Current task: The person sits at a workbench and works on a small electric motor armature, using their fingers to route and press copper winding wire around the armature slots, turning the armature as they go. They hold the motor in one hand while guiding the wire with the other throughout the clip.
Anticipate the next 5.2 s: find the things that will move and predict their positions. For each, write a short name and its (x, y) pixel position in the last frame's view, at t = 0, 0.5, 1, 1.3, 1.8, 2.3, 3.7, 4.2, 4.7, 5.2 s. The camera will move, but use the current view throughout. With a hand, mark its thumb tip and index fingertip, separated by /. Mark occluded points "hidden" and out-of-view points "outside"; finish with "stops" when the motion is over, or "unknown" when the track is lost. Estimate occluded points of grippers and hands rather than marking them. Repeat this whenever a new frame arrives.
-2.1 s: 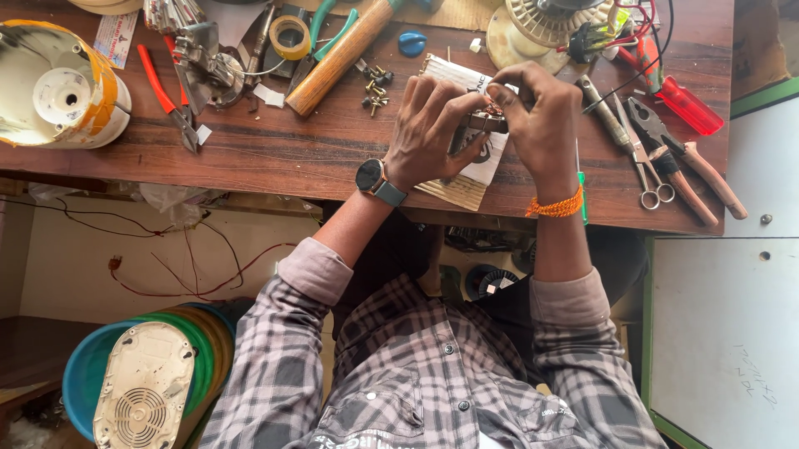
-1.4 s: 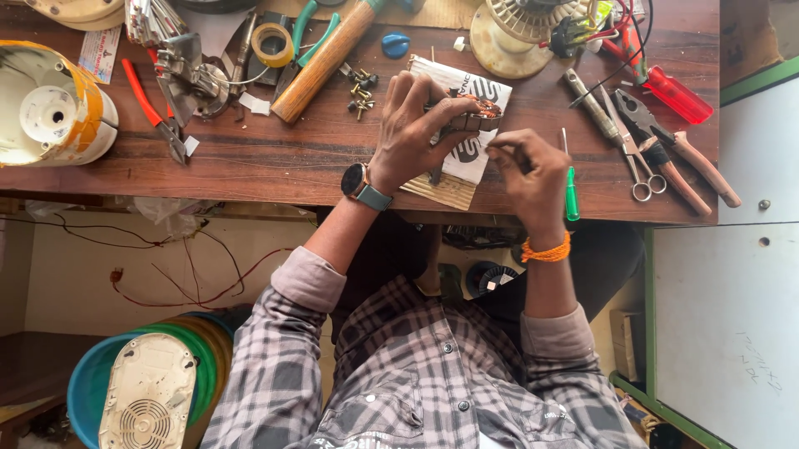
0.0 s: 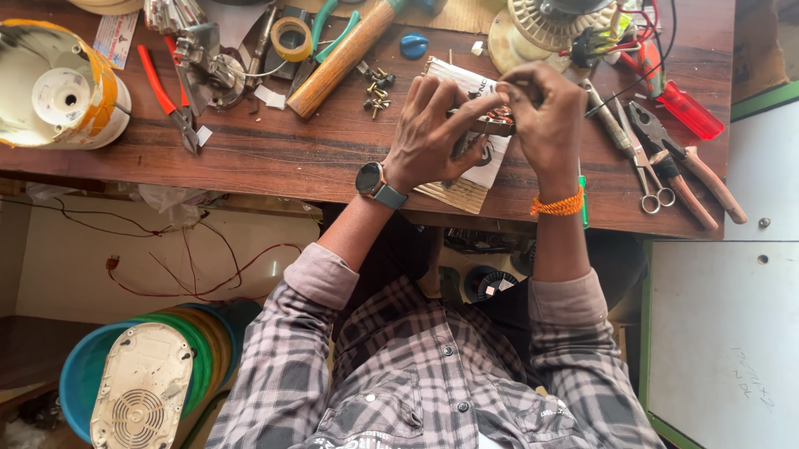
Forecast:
thin copper winding wire: (498, 87) (514, 137) (480, 173) (496, 166) (510, 106) (508, 92) (503, 133) (501, 157) (498, 176) (503, 112)
left hand: (486, 134)/(495, 96) (483, 138)/(491, 110) (498, 150)/(498, 111) (485, 135)/(487, 107) (482, 134)/(485, 106) (495, 142)/(497, 108) (482, 131)/(483, 108) (481, 132)/(479, 109) (481, 132)/(480, 109) (483, 134)/(486, 106)
right hand: (504, 83)/(505, 79) (513, 140)/(520, 136) (483, 175)/(485, 171) (498, 168)/(502, 164) (509, 102)/(518, 100) (509, 94)/(513, 91) (504, 133)/(512, 134) (499, 156)/(505, 157) (504, 179)/(505, 177) (508, 109)/(514, 113)

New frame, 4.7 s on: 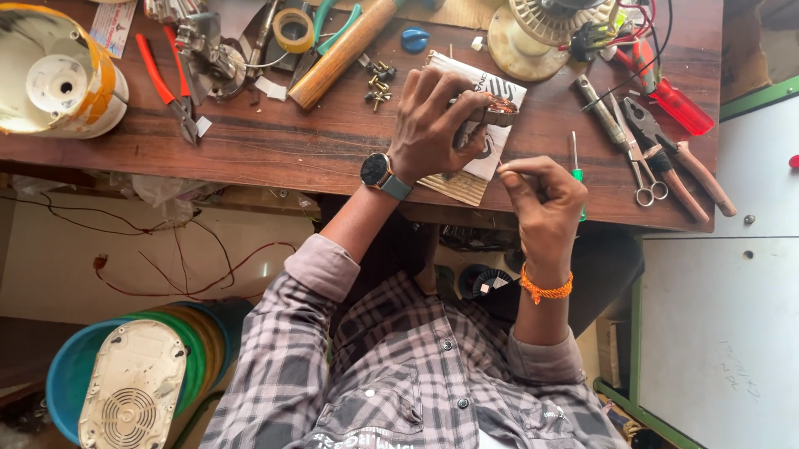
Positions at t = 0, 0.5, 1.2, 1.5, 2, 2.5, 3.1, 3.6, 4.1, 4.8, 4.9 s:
thin copper winding wire: (499, 167) (505, 104) (512, 83) (533, 117) (498, 146) (484, 149) (490, 163) (487, 170) (503, 109) (486, 76) (502, 84)
left hand: (482, 125)/(482, 102) (484, 127)/(487, 98) (488, 129)/(499, 87) (495, 137)/(500, 102) (487, 138)/(492, 104) (485, 138)/(494, 102) (485, 133)/(482, 103) (478, 132)/(479, 101) (477, 128)/(479, 101) (488, 133)/(491, 95) (492, 136)/(497, 100)
right hand: (505, 171)/(507, 168) (511, 100)/(516, 104) (511, 80)/(512, 78) (537, 125)/(537, 115) (508, 153)/(503, 142) (493, 154)/(488, 144) (497, 168)/(495, 157) (492, 173)/(494, 164) (507, 108)/(513, 107) (494, 71)/(493, 68) (506, 81)/(508, 78)

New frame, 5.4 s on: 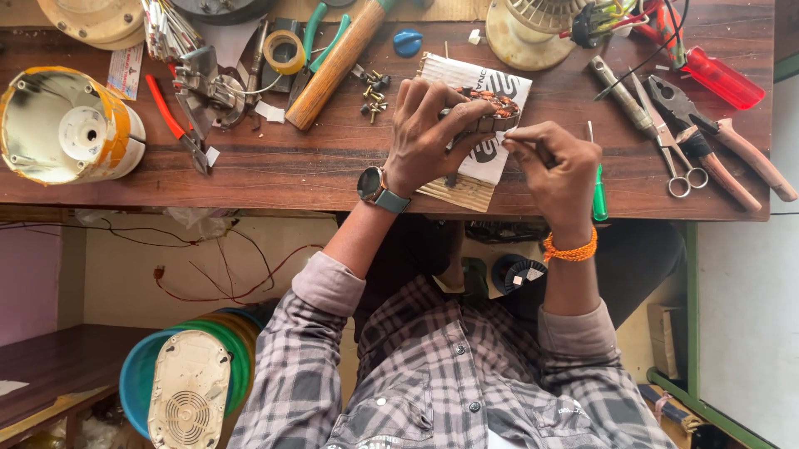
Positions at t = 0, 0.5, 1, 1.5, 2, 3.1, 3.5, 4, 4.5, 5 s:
thin copper winding wire: (507, 137) (486, 171) (501, 109) (486, 82) (520, 125) (503, 146) (494, 92) (519, 93) (507, 132) (485, 174)
left hand: (493, 138)/(489, 105) (497, 140)/(486, 101) (482, 132)/(479, 101) (490, 132)/(492, 96) (496, 135)/(492, 105) (479, 130)/(482, 98) (486, 130)/(476, 84) (499, 134)/(496, 102) (491, 135)/(489, 102) (498, 139)/(488, 101)
right hand: (510, 138)/(511, 133) (491, 170)/(492, 166) (504, 108)/(510, 109) (491, 78)/(497, 77) (518, 127)/(527, 127) (504, 143)/(511, 147) (495, 90)/(503, 91) (515, 89)/(522, 90) (509, 131)/(511, 131) (490, 173)/(492, 171)

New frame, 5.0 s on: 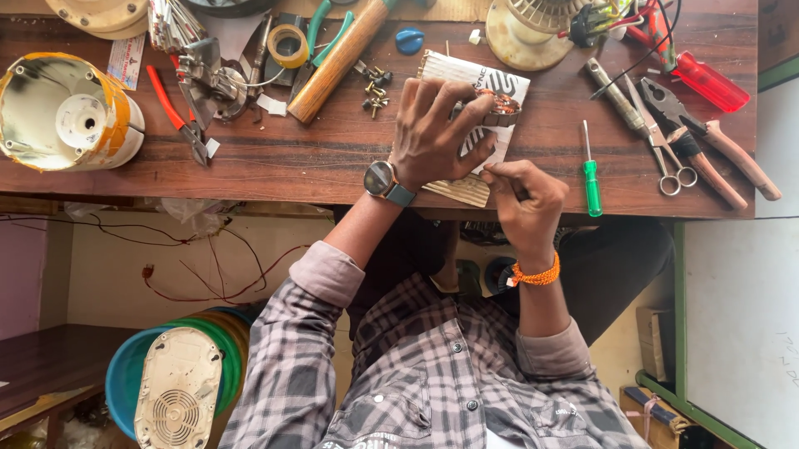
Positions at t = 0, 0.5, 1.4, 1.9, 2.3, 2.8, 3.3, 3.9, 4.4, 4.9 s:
thin copper winding wire: (484, 170) (497, 111) (510, 94) (488, 160) (482, 188) (512, 130) (524, 63) (541, 88) (491, 158) (508, 140)
left hand: (497, 136)/(488, 98) (485, 126)/(481, 96) (496, 132)/(497, 101) (493, 134)/(494, 102) (491, 134)/(491, 103) (481, 125)/(486, 95) (484, 127)/(485, 96) (501, 132)/(499, 99) (499, 135)/(497, 103) (489, 128)/(482, 100)
right hand: (489, 169)/(490, 167) (500, 110)/(509, 111) (510, 93)/(514, 94) (488, 159)/(493, 162) (483, 190)/(484, 185) (518, 134)/(515, 134) (527, 58)/(529, 63) (541, 89)/(544, 80) (494, 160)/(495, 155) (509, 143)/(514, 140)

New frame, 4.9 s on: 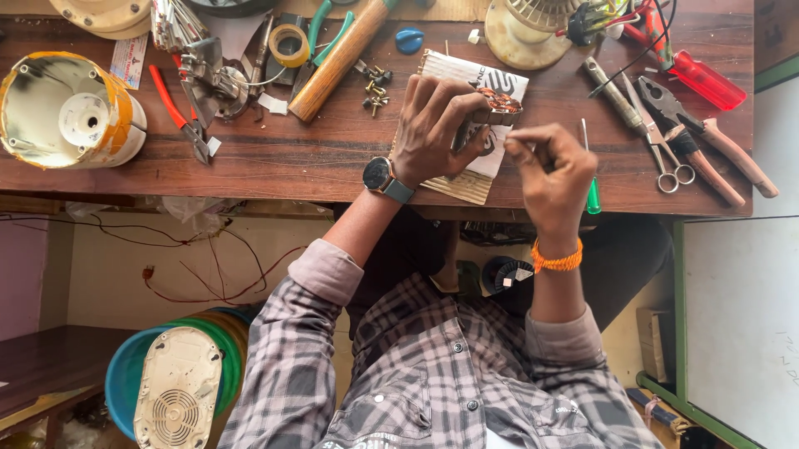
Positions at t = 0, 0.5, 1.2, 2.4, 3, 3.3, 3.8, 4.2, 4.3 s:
thin copper winding wire: (507, 137) (509, 97) (505, 87) (511, 72) (490, 74) (535, 104) (501, 148) (503, 151) (497, 153)
left hand: (488, 126)/(481, 97) (490, 128)/(485, 96) (490, 127)/(483, 92) (494, 125)/(482, 93) (498, 133)/(498, 99) (497, 133)/(492, 97) (494, 132)/(487, 95) stops
right hand: (508, 140)/(513, 137) (510, 96)/(516, 94) (508, 88)/(513, 87) (505, 68)/(515, 72) (491, 70)/(496, 70) (532, 103)/(539, 98) (506, 147)/(505, 144) (506, 152)/(508, 149) (501, 155)/(502, 151)

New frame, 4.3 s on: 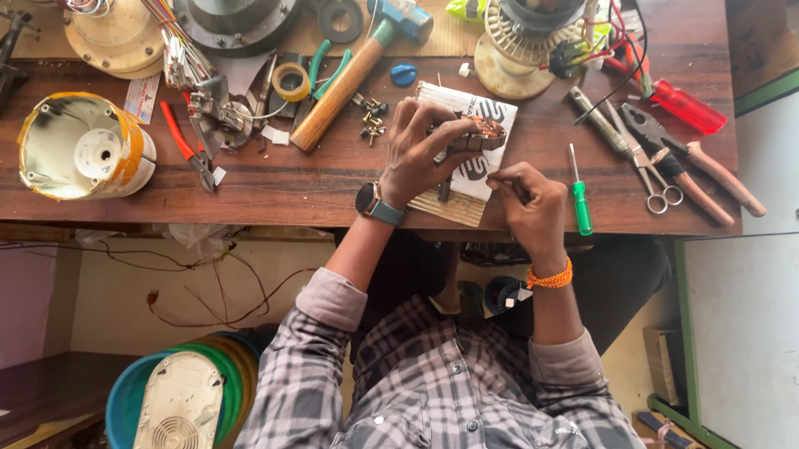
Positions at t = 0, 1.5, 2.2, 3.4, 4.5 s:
thin copper winding wire: (489, 178) (479, 135) (491, 118) (482, 177) (484, 116)
right hand: (494, 180)/(494, 176) (483, 134)/(489, 132) (493, 116)/(499, 115) (481, 176)/(484, 176) (486, 112)/(494, 112)

